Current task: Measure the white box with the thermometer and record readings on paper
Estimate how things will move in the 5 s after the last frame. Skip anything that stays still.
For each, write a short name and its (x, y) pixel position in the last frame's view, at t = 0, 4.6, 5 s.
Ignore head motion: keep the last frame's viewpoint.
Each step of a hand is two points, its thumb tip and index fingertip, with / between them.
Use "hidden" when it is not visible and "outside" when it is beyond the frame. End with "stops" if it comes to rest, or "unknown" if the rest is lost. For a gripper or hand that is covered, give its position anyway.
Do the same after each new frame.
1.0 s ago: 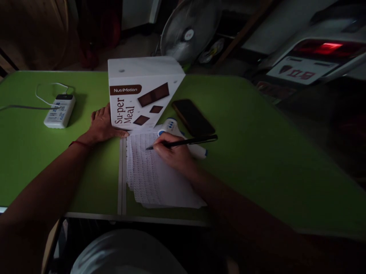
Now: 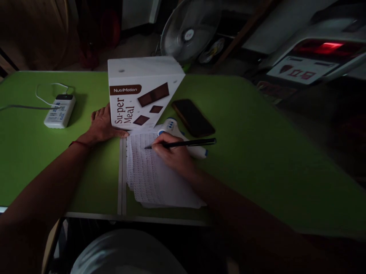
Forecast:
white Super Meal box: (143, 93) (157, 103) (137, 93)
black pen: (181, 144) (147, 173) (147, 173)
white and blue infrared thermometer: (174, 131) (178, 126) (169, 141)
left hand: (130, 136)/(116, 109) (139, 130)/(131, 111) (127, 120)/(117, 104)
right hand: (152, 145)/(155, 148) (154, 140)/(158, 136) (154, 144)/(167, 147)

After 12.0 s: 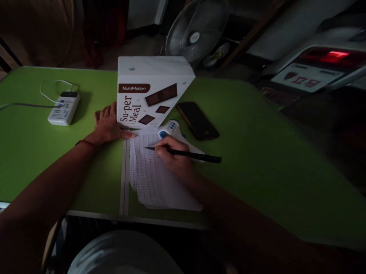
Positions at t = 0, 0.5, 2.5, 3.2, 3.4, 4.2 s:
white Super Meal box: (152, 93) (152, 93) (146, 87) (157, 102) stops
black pen: (183, 153) (182, 155) (160, 167) stops
white and blue infrared thermometer: (176, 133) (176, 133) hidden (176, 126) stops
left hand: (137, 138)/(120, 105) (138, 139)/(121, 106) (135, 113)/(123, 105) (143, 128)/(136, 112) stops

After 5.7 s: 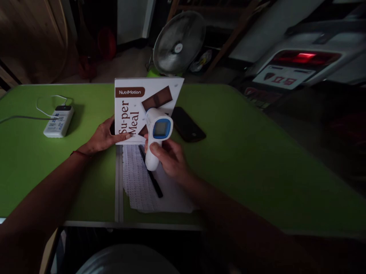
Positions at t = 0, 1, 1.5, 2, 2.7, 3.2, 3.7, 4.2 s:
white Super Meal box: (145, 109) (146, 109) (138, 105) (140, 104) stops
black pen: (151, 173) (151, 173) (151, 173) (150, 172) (162, 144) (166, 150) stops
white and blue infrared thermometer: (157, 135) (155, 137) (166, 155) (170, 143) stops
left hand: (133, 138)/(128, 124) (134, 137)/(128, 123) (125, 132)/(116, 115) (129, 142)/(114, 115) (131, 147)/(115, 117) stops
right hand: (145, 144)/(144, 144) (142, 148)/(140, 140) (158, 159)/(167, 159) (145, 159)/(144, 152) (146, 143)/(144, 149) (144, 151)/(144, 150) stops

